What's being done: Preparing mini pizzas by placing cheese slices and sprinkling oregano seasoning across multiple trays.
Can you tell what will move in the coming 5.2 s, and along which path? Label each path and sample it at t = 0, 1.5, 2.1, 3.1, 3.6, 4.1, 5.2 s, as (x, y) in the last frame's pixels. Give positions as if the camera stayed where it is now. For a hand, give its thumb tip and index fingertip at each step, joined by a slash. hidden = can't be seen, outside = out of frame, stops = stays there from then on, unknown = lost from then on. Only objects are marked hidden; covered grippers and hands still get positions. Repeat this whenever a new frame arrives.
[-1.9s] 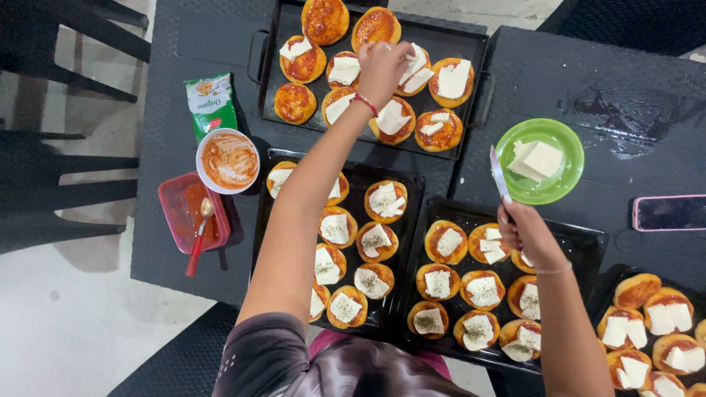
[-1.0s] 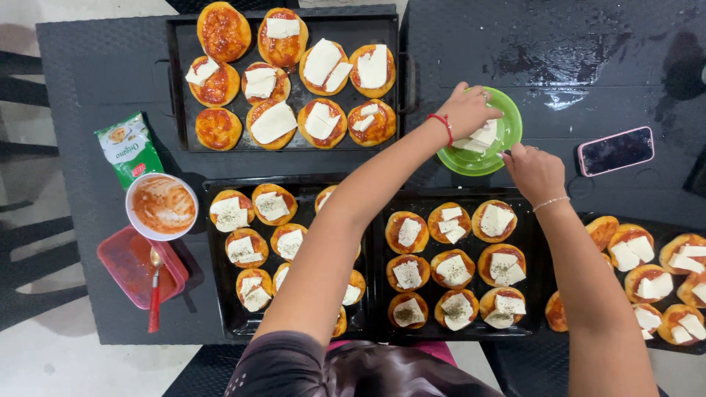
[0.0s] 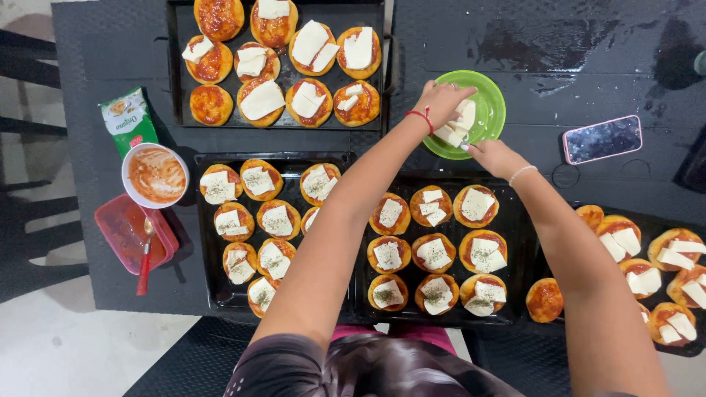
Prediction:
table knife with dark handle: (464, 147) (488, 168) (463, 133) (401, 125) (461, 158) (479, 139) (477, 146)
white cheese slice: (450, 135) (214, 11) stops
white cheese slice: hidden hidden hidden (355, 100) (288, 33) (275, 34) (275, 34)
left hand: (457, 115)/(478, 89) (374, 61)/(371, 45) (454, 117)/(471, 100) (354, 100)/(354, 88) (276, 28)/(274, 24) (458, 103)/(469, 102) (470, 101)/(479, 88)
right hand: (466, 146)/(475, 158) (487, 170)/(504, 181) (468, 138)/(484, 143) (403, 124)/(411, 148) (464, 171)/(464, 193) (480, 139)/(499, 147) (478, 146)/(490, 156)

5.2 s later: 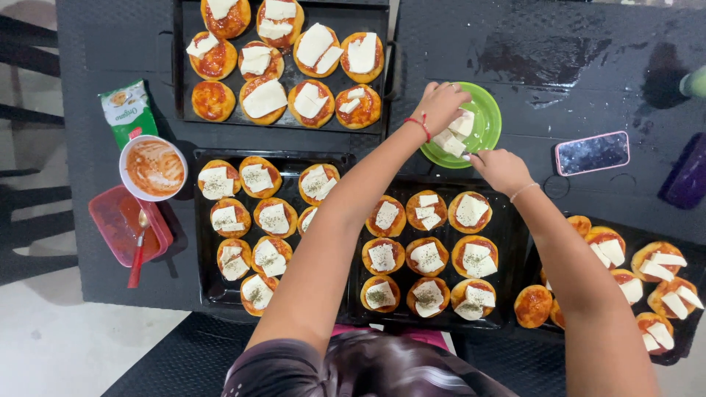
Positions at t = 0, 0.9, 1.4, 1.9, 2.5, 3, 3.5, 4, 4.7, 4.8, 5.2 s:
table knife with dark handle: (468, 157) (323, 126) (433, 187) (465, 152) (460, 144) (457, 153) (349, 160) (435, 189) (463, 146) (461, 146) (463, 153)
block of white cheese: (462, 122) (442, 133) (442, 133) (449, 129) (456, 120) (455, 131) (455, 131) (455, 131) (452, 131) stops
white cheese slice: (450, 142) (260, 104) (216, 70) stops
white cheese slice: hidden hidden hidden hidden (446, 136) (430, 137) (202, 113) (218, 104) stops
left hand: (462, 112)/(471, 99) (268, 108)/(268, 93) (211, 70)/(211, 54) (458, 122)/(469, 104) (449, 122)/(459, 110) (427, 141)/(427, 129) (247, 111)/(251, 111) (214, 104)/(198, 91) (443, 122)/(453, 122) (442, 129)/(455, 121) (446, 123)/(459, 111)
right hand: (468, 157)/(481, 167) (328, 128)/(339, 150) (437, 198)/(438, 221) (465, 151)/(482, 155) (460, 147)/(473, 156) (455, 155)/(467, 162) (356, 169)/(363, 188) (441, 204)/(448, 226) (467, 152)/(482, 156) (464, 151)/(478, 156) (463, 153)/(479, 170)

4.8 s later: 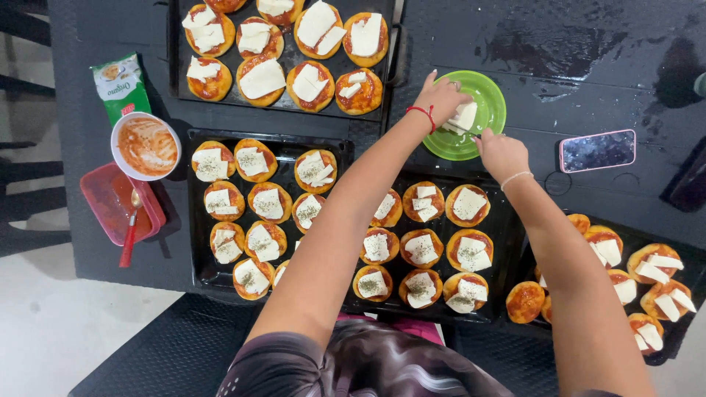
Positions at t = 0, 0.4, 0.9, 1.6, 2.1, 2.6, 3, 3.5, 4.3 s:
table knife with dark handle: (472, 133) (473, 141) (453, 136) (389, 140) (462, 176) (509, 220) (497, 148) (493, 134) (490, 144)
block of white cheese: (464, 115) (466, 111) (474, 117) (474, 117) (474, 117) (474, 117) (474, 117) (480, 118) (487, 113)
white cheese slice: hidden (455, 131) (431, 125) (233, 82) (229, 88) (223, 86) stops
left hand: (454, 115)/(468, 106) (458, 108)/(472, 96) (427, 126)/(429, 116) (232, 82)/(236, 82) (224, 90)/(215, 84) (290, 147)/(278, 136) (438, 120)/(450, 110) (476, 113)/(480, 112) (483, 110)/(495, 96)
right hand: (475, 140)/(489, 145) (474, 141)/(489, 160) (454, 138)/(463, 154) (391, 151)/(395, 174) (462, 189)/(456, 212) (505, 235)/(496, 246) (496, 150)/(512, 158) (497, 138)/(511, 144) (492, 143)/(507, 159)

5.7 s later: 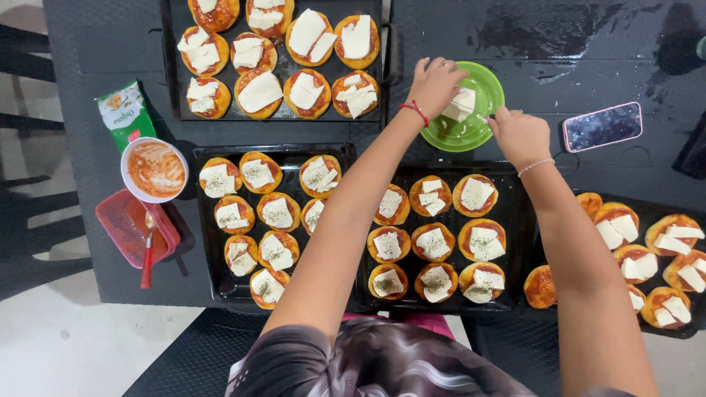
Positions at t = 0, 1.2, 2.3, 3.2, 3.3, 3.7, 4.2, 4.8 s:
table knife with dark handle: (483, 118) (466, 124) (615, 265) (638, 327) (620, 291) (503, 137) (485, 97) (485, 111)
block of white cheese: (461, 103) (451, 83) (451, 83) (451, 83) (451, 83) (456, 88) (462, 86) (474, 83)
white cheese slice: hidden (450, 115) (582, 206) (593, 195) stops
left hand: (459, 88)/(467, 77) (444, 105)/(436, 84) (576, 202)/(584, 199) (592, 185)/(607, 175) (577, 159)/(580, 152) (478, 77)/(482, 68) (465, 80)/(471, 69) (472, 79)/(484, 61)
right hand: (487, 120)/(506, 125) (469, 128)/(480, 133) (610, 278)/(597, 291) (633, 342)/(612, 349) (619, 310)/(605, 316) (506, 144)/(521, 152) (490, 101)/(503, 103) (486, 110)/(500, 125)

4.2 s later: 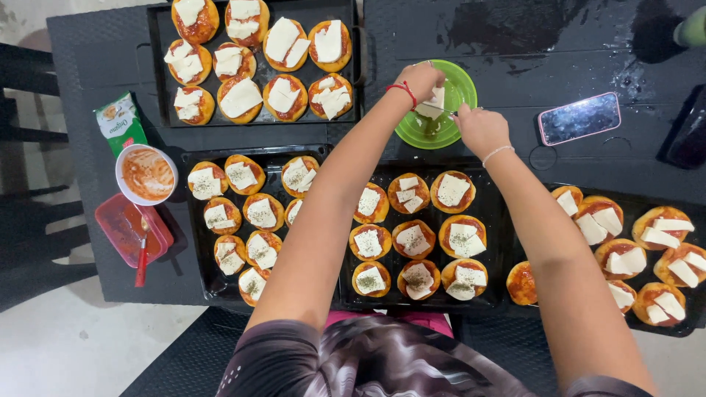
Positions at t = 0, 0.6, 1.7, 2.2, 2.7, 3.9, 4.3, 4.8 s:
table knife with dark handle: (450, 114) (450, 128) (633, 320) outside (609, 362) hidden (465, 212) (268, 279)
white cheese slice: hidden (431, 117) (525, 255) (528, 285) (540, 291) stops
left hand: (432, 97)/(438, 86) (437, 97)/(449, 78) (529, 254)/(535, 248) (530, 277)/(542, 274) (529, 299)/(534, 298) (225, 376)/(225, 364) (130, 302)/(122, 294) (232, 314)/(243, 295)
right hand: (455, 118)/(468, 119) (450, 128)/(466, 141) (627, 332)/(605, 344) outside (603, 380)/(601, 374) (532, 203)/(534, 191) (450, 239)/(462, 230) (254, 294)/(262, 280)

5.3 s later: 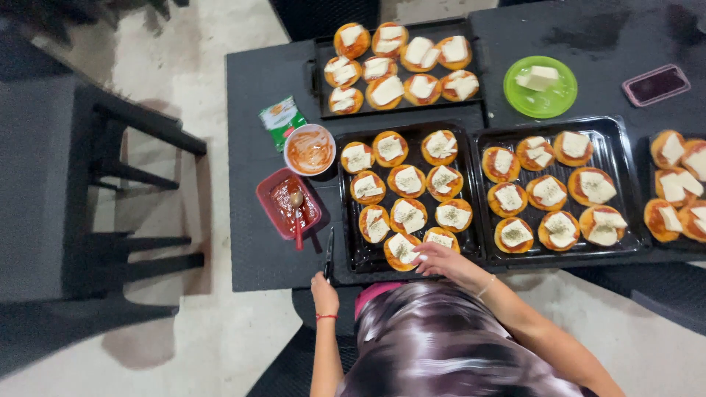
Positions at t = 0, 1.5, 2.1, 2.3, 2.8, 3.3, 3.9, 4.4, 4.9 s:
table knife with dark handle: (329, 259) (335, 234) stops
green oregano packet: (284, 120) (279, 105) (585, 224) (676, 288) outside outside outside outside outside
left hand: (325, 279)/(322, 268) (259, 100)/(246, 88) (593, 194)/(598, 199) (685, 250)/(696, 253) outside (633, 251)/(632, 242) (649, 246)/(650, 236) (636, 250)/(637, 240) (623, 250)/(624, 239)
right hand: (421, 259)/(413, 251) (531, 259)/(519, 251) (560, 253)/(573, 235) (640, 282)/(656, 258) outside outside outside stops

